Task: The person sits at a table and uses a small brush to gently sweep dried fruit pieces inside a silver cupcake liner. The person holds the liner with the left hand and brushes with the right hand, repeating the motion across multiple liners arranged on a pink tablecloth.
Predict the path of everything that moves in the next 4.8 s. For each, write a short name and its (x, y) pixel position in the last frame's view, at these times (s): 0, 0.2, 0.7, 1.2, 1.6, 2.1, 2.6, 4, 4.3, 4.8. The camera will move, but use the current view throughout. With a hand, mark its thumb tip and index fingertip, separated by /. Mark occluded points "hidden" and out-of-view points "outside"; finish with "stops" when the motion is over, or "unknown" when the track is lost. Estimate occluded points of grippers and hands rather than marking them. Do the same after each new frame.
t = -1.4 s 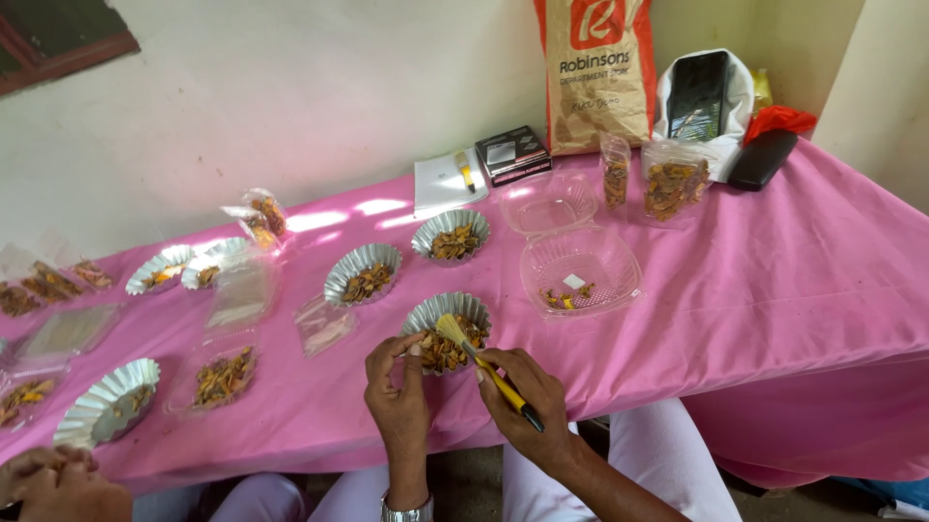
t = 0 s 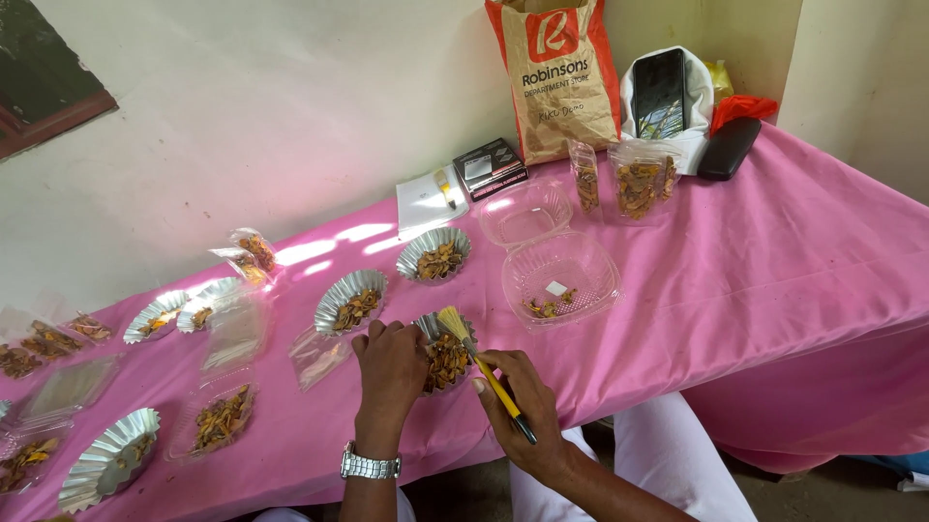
yellow-handled brush: (486, 373) (486, 374) (485, 376) (477, 388) stops
dried fruit piece: hidden hidden (406, 350) (415, 353) (412, 365) stops
right hand: (479, 383)/(477, 356) (478, 384)/(478, 356) (477, 386)/(475, 359) (472, 391)/(466, 376) (466, 395)/(460, 378) stops

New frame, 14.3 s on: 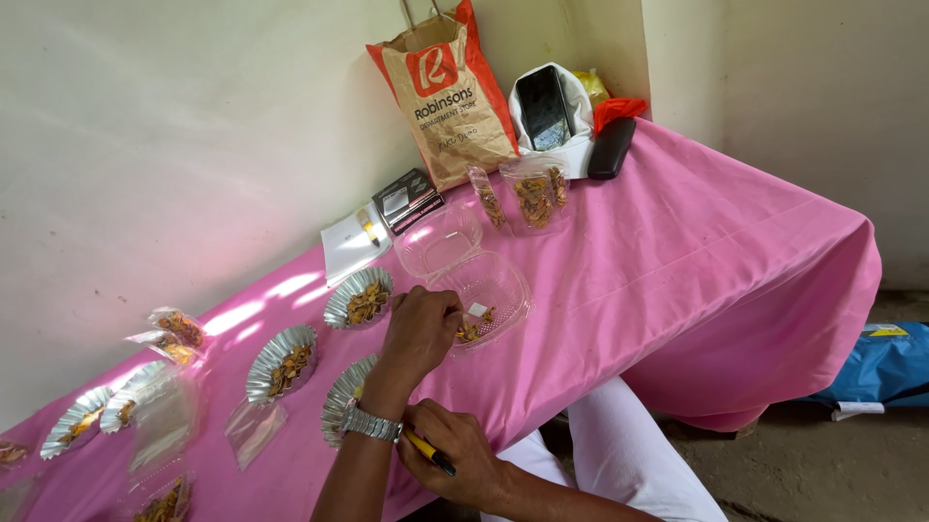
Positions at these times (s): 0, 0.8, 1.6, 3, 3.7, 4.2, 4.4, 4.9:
yellow-handled brush: (417, 442) (399, 423) (392, 420) (383, 429) stops
left hand: (452, 317)/(460, 327) (349, 400)/(350, 390) (362, 400)/(370, 399) (326, 410)/(331, 410) stops
right hand: (402, 433)/(400, 424) (393, 428)/(386, 407) (392, 425)/(384, 407) (381, 436)/(373, 417) (382, 435)/(375, 419) stops

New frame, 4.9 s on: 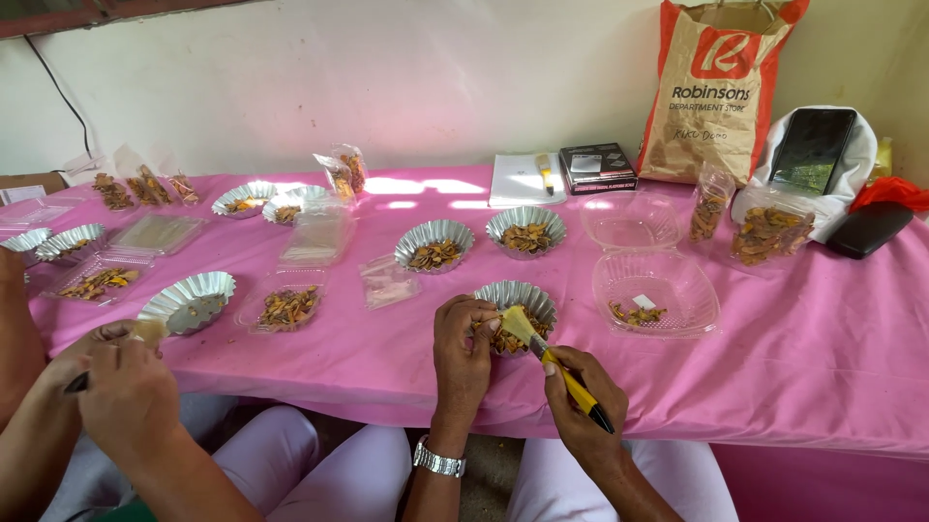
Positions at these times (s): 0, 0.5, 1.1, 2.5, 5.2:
left hand: (494, 318)/(497, 315) (491, 317)/(495, 315) (489, 324)/(497, 313) (490, 327)/(484, 310) (274, 375)/(287, 370)

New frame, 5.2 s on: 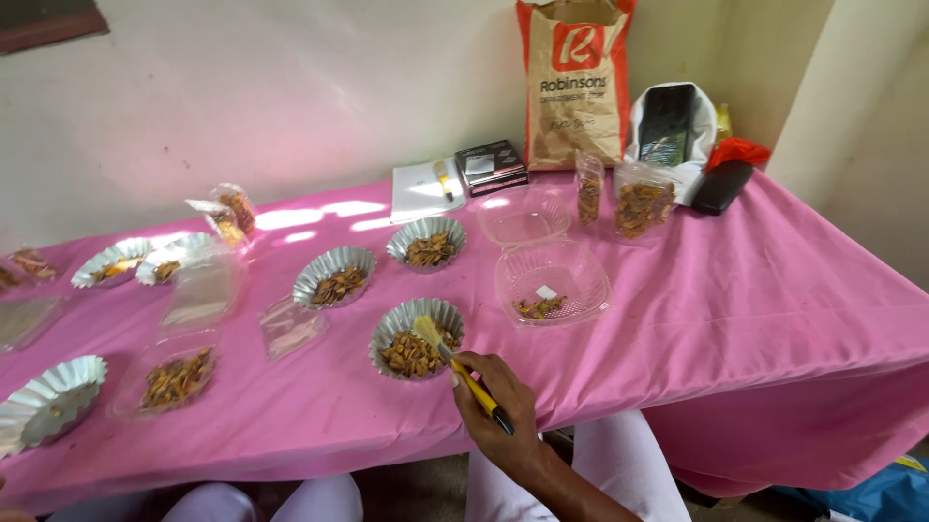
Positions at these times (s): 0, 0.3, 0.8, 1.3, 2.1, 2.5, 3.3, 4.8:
yellow-handled brush: (462, 373) (479, 369) (478, 368) (479, 371) stops
left hand: (116, 484)/(130, 475) (400, 340)/(411, 327) (414, 331)/(418, 331) (419, 322)/(417, 331) (435, 366)/(458, 345) (411, 346)/(434, 340) (429, 369)/(436, 326) (425, 362)/(430, 335)
right hand: (456, 380)/(456, 356) (471, 381)/(471, 355) (472, 379)/(472, 353) (471, 379)/(473, 353) (481, 378)/(482, 356) stops

